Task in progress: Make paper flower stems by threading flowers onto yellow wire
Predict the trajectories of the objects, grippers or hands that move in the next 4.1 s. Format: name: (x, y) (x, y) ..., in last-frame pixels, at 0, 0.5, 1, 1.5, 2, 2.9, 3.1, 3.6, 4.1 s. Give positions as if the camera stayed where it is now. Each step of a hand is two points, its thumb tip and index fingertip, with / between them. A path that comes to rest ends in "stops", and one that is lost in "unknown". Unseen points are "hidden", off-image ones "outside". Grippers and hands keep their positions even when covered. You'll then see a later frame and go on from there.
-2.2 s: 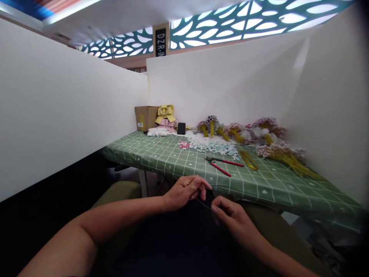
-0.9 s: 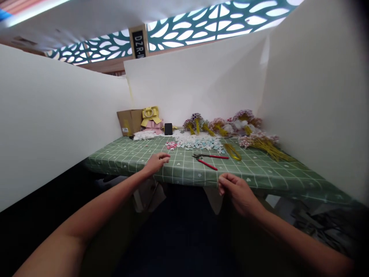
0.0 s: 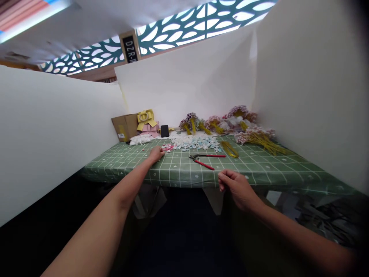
thin yellow wire: (218, 177) (190, 177) (193, 189) (192, 188) (191, 189) (190, 188) (185, 186) (179, 192) (174, 192)
small pink paper flower: (163, 149) (140, 156) (127, 159) (126, 159) (127, 160) (129, 162) (132, 164) (170, 187) (173, 202)
left hand: (166, 152)/(164, 154) (141, 158)/(142, 155) (131, 162)/(127, 158) (131, 161)/(125, 158) (133, 163)/(126, 159) (135, 165)/(128, 160) (138, 168)/(132, 163) (176, 191)/(169, 187) (172, 183)/(178, 188)
right hand: (217, 172)/(221, 182) (190, 170)/(194, 179) (194, 185)/(198, 194) (194, 185)/(198, 194) (193, 185)/(198, 194) (193, 185)/(197, 194) (193, 185)/(197, 194) (180, 188)/(185, 198) (175, 200)/(180, 205)

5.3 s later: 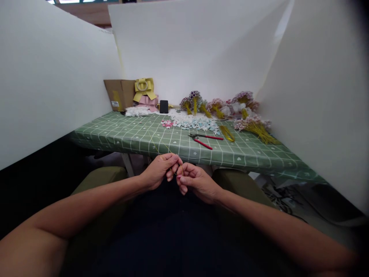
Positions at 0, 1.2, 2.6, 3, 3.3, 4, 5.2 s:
thin yellow wire: (176, 171) (174, 172) (173, 171) (175, 173) (173, 164) (172, 168) (177, 173)
left hand: (180, 155)/(181, 164) (178, 156)/(180, 163) (178, 156)/(180, 164) (178, 156)/(181, 165) (169, 146)/(171, 155) (167, 145)/(169, 154) (181, 164)/(178, 169)

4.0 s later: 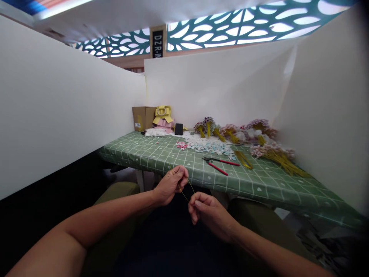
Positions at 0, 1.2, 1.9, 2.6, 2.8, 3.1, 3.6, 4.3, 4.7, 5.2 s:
thin yellow wire: (189, 190) (194, 196) (190, 187) (187, 193) (190, 189) (196, 185) (230, 162) (233, 162) (220, 162) (197, 152)
small pink paper flower: (194, 202) (195, 198) (193, 203) (193, 201) (197, 197) (205, 191) hidden hidden hidden hidden
small pale pink-white paper flower: hidden hidden hidden hidden hidden hidden hidden (189, 143) (197, 148) (195, 153)
left hand: (185, 168)/(186, 177) (197, 187)/(194, 192) (187, 170)/(187, 177) (185, 167)/(184, 174) (186, 166)/(184, 172) (194, 161)/(192, 166) (192, 144)/(190, 143) (191, 145)/(189, 145) (199, 148)/(197, 149) (198, 154)/(196, 156)
right hand: (195, 202)/(193, 205) (197, 198)/(196, 198) (194, 203)/(193, 203) (195, 200)/(193, 203) (198, 196)/(194, 199) (206, 187)/(202, 191) (234, 161)/(233, 163) (237, 160)/(235, 163) (223, 161)/(221, 164) (201, 156)/(197, 157)

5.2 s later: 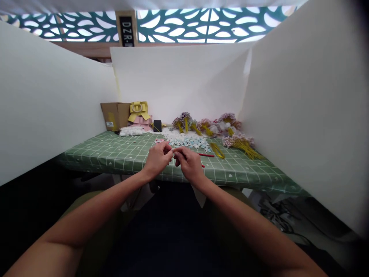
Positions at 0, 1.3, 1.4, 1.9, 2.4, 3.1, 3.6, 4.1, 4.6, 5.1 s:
thin yellow wire: (172, 149) (182, 156) (181, 156) (175, 161) (186, 152) (181, 152) (169, 170) (170, 170) (171, 168) (177, 160)
small pale pink-white paper flower: (171, 151) (180, 157) (179, 157) (171, 181) (171, 183) (169, 176) (167, 174) (167, 172) (167, 173) (169, 178)
left hand: (174, 152)/(172, 154) (184, 154)/(183, 159) (181, 155)/(180, 159) (175, 183)/(171, 185) (174, 185)/(170, 186) (173, 177)/(169, 177) (170, 174)/(169, 174) (172, 175)/(169, 173) (171, 175)/(168, 174) (172, 178)/(169, 179)
right hand: (177, 153)/(173, 155) (183, 158)/(183, 160) (180, 159)/(182, 160) (175, 158)/(173, 166) (188, 147)/(185, 155) (182, 152)/(181, 155) (169, 170)/(172, 176) (171, 169)/(172, 176) (170, 168)/(172, 172) (178, 158)/(176, 163)

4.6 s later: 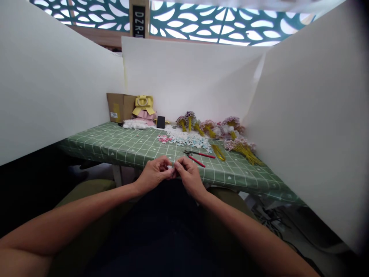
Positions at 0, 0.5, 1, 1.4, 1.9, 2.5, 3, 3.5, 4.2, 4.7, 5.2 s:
thin yellow wire: (175, 163) (182, 156) (201, 145) (206, 141) (212, 139) (194, 136) (185, 158) (188, 140) (198, 174) (191, 180) (189, 180)
small pale pink-white paper flower: (170, 168) (171, 173) (172, 172) (174, 171) (172, 166) (173, 164) stops
left hand: (175, 170)/(171, 169) (174, 174)/(171, 174) (175, 174)/(172, 174) (177, 173)/(174, 172) (176, 168)/(173, 167) (178, 166)/(174, 164) (176, 164)/(173, 161) (177, 163)/(174, 160) (174, 162)/(174, 156) (174, 164)/(175, 160) (174, 165)/(174, 161)
right hand: (175, 163)/(175, 168) (183, 155)/(180, 159) (203, 140)/(199, 146) (207, 139)/(203, 144) (216, 136)/(211, 142) (181, 158)/(176, 163) (182, 158)/(176, 162) (182, 160)/(176, 163) (182, 161)/(175, 159) (176, 165)/(176, 167) (176, 164)/(175, 168)

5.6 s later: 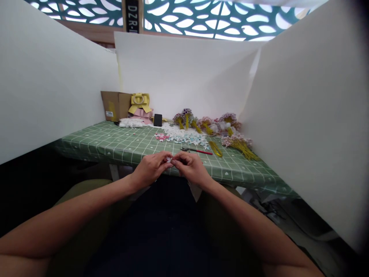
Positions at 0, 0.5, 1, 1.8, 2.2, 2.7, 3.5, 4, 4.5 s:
thin yellow wire: (186, 175) (193, 182) (186, 172) (185, 171) (184, 172) (185, 176) (184, 185) (173, 162) (180, 168)
small pale pink-white paper flower: (170, 160) (171, 159) (171, 158) (170, 158) (170, 160) (171, 159) (170, 159) (155, 144) (159, 151)
left hand: (171, 163)/(172, 158) (172, 163)/(175, 157) (172, 160)/(174, 155) (171, 163)/(174, 158) (171, 162)/(173, 158) (170, 162)/(173, 158) (169, 161)/(172, 157) (158, 145)/(157, 144) (161, 151)/(161, 149)
right hand: (172, 161)/(171, 165) (174, 160)/(173, 164) (174, 160)/(174, 165) (174, 160)/(173, 165) (173, 161)/(172, 164) (172, 161)/(174, 166) (173, 161)/(175, 164) (194, 154)/(196, 150) (191, 159)/(196, 148)

